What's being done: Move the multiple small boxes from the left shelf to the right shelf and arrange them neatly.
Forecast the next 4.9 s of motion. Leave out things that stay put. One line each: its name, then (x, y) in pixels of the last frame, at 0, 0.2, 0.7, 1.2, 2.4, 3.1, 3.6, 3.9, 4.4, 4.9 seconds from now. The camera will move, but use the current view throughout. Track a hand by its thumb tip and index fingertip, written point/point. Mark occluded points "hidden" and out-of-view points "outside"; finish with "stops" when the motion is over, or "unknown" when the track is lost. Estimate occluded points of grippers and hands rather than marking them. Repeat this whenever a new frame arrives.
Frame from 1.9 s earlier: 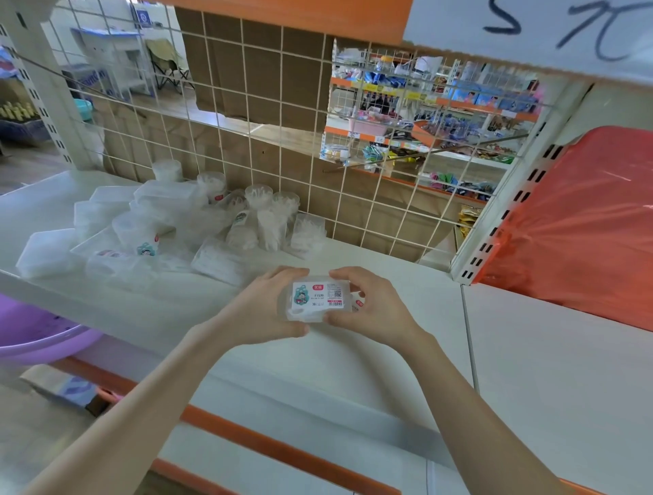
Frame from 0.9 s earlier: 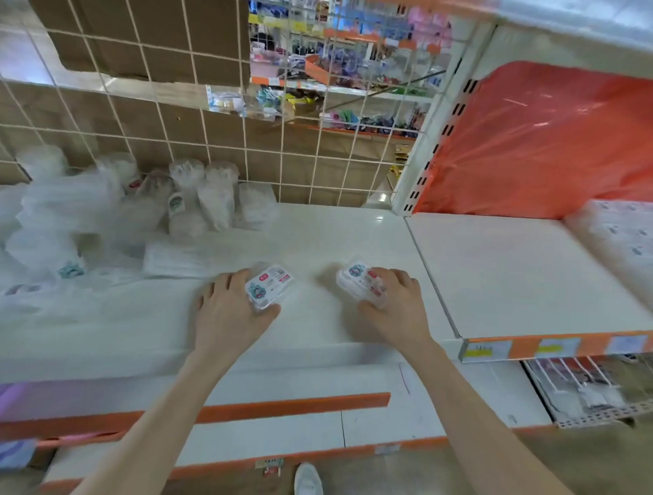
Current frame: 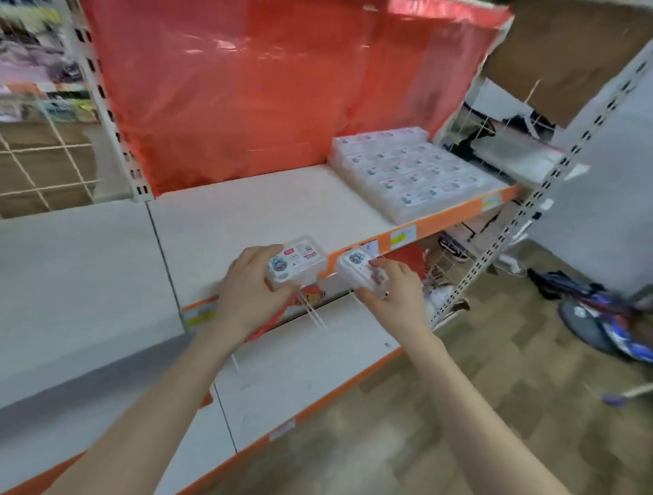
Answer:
small clear plastic box with label: (296, 261) (322, 257) (357, 216) (362, 189) (353, 183) (351, 183) (351, 182) (352, 181) (349, 174) (347, 170)
small clear plastic box with label: (361, 270) (397, 265) (423, 219) (420, 173) (404, 159) (393, 157) (390, 158) (386, 159) stops
left hand: (297, 282)/(282, 248) (335, 272)/(325, 239) (382, 208)/(371, 183) (392, 168)/(382, 146) (428, 165)/(415, 148) (426, 166)/(414, 148) (426, 166)/(414, 147) (430, 164)/(417, 147) (429, 161)/(414, 143) (426, 160)/(411, 142)
right hand: (359, 288)/(369, 260) (400, 281)/(406, 256) (429, 224)/(431, 202) (430, 172)/(430, 152) (439, 155)/(427, 142) (430, 153)/(419, 142) (430, 154)/(419, 141) (433, 154)/(425, 140) stops

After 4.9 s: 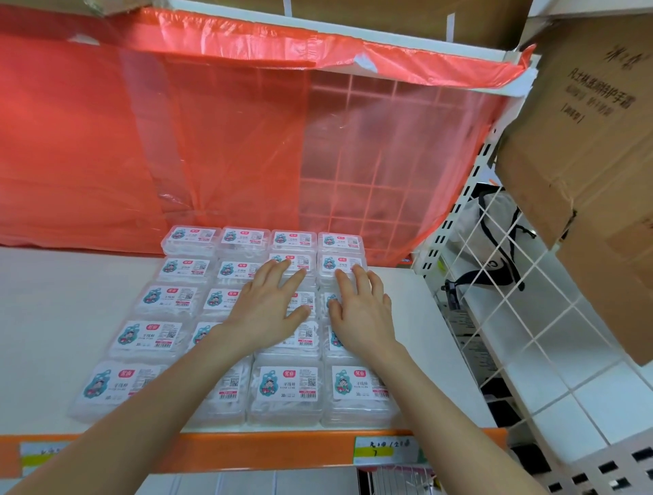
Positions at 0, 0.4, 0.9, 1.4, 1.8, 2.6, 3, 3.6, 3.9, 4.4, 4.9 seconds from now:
left hand: (308, 302)/(302, 262) (306, 298)/(301, 258) (164, 304)/(153, 266) outside outside outside outside outside outside outside outside
right hand: (333, 295)/(339, 266) (331, 296)/(339, 265) (202, 297)/(205, 262) outside outside outside outside outside outside outside outside

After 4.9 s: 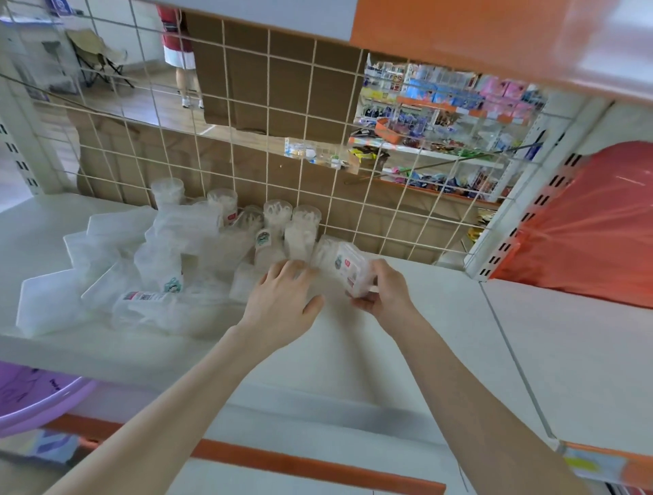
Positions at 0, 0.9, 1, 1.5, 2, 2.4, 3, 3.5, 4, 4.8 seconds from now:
small clear plastic box with label: (345, 266) (329, 299) (333, 300) (334, 300) (351, 315) (349, 318) (355, 321) stops
small clear plastic box with label: hidden (329, 254) (329, 254) (329, 254) (329, 254) (329, 254) (327, 251) (342, 250) (334, 259) (315, 300)
left hand: (319, 290)/(316, 264) (319, 316)/(321, 265) (319, 315)/(322, 265) (326, 316)/(325, 268) (343, 326)/(346, 284) (307, 300)/(299, 277) (280, 283)/(273, 258) (316, 277)/(309, 238) (323, 285)/(314, 236) (310, 320)/(300, 269)
right hand: (364, 272)/(355, 273) (338, 312)/(339, 270) (339, 326)/(334, 273) (339, 326)/(337, 274) (355, 335)/(355, 294) (339, 311)/(342, 278) (322, 274)/(321, 239) (342, 252)/(332, 257) (355, 246)/(329, 261) (360, 294)/(357, 274)

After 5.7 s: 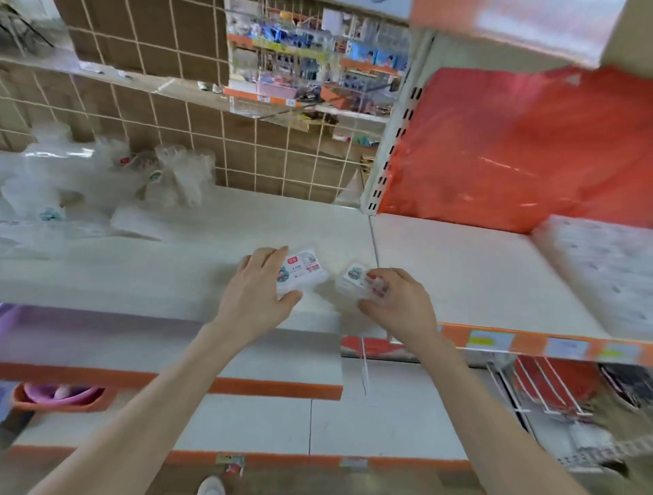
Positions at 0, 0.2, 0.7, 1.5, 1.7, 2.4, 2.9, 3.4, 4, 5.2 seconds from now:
small clear plastic box with label: (362, 283) (430, 321) (557, 375) (638, 288) (645, 279) (647, 257) (625, 258) (622, 259) (639, 249) (606, 244)
small clear plastic box with label: (301, 270) (374, 310) (510, 361) (587, 272) (598, 267) (610, 262) (608, 261) (609, 260) (623, 257) (609, 260)
left hand: (296, 286)/(284, 240) (363, 325)/(350, 273) (489, 373)/(478, 317) (573, 286)/(561, 247) (585, 279)/(573, 242) (597, 273)/(586, 242) (595, 271)/(588, 244) (599, 271)/(593, 243) (634, 258)/(625, 222) (605, 270)/(600, 246)
right hand: (361, 301)/(365, 273) (428, 342)/(432, 310) (548, 394)/(555, 358) (627, 305)/(639, 285) (637, 296)/(645, 276) (646, 270)/(647, 248) (629, 270)/(624, 250) (629, 271)/(622, 251) (641, 266)/(641, 237) (624, 258)/(606, 239)

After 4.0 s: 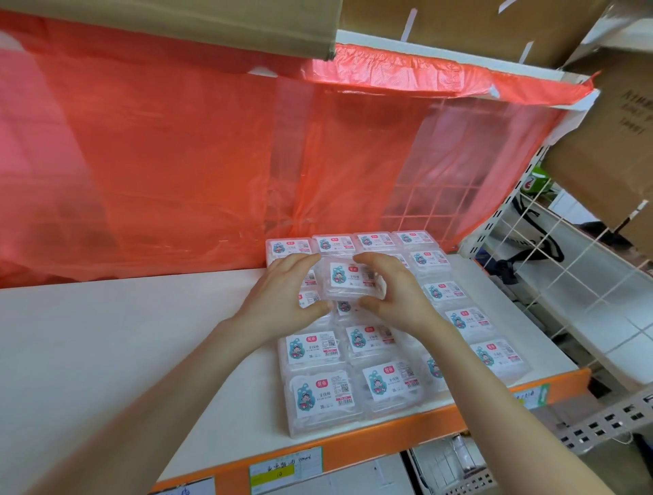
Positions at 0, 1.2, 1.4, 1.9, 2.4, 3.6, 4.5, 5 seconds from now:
small clear plastic box with label: (306, 303) (304, 306) (303, 305) (302, 304) (298, 292) (293, 277) stops
left hand: (330, 298)/(321, 245) (307, 319)/(307, 281) (304, 318)/(306, 281) (301, 317)/(305, 280) (301, 307)/(303, 270) (301, 314)/(292, 279) (308, 314)/(293, 274) (309, 313)/(294, 274)
right hand: (358, 301)/(354, 259) (356, 286)/(338, 263) (348, 294)/(338, 266) (342, 295)/(340, 266) (352, 284)/(355, 259) stops

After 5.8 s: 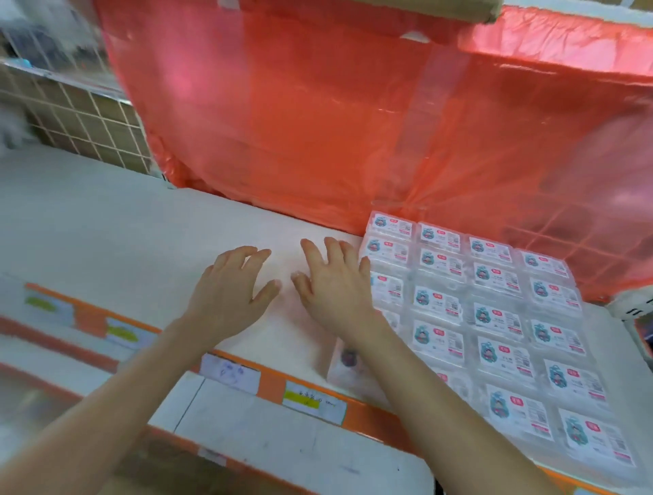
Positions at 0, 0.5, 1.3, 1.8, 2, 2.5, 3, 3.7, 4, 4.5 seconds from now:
left hand: (278, 277)/(264, 248) (4, 301)/(21, 267) outside outside outside outside outside outside outside outside
right hand: (296, 267)/(306, 234) (68, 289)/(89, 254) outside outside outside outside outside outside outside outside

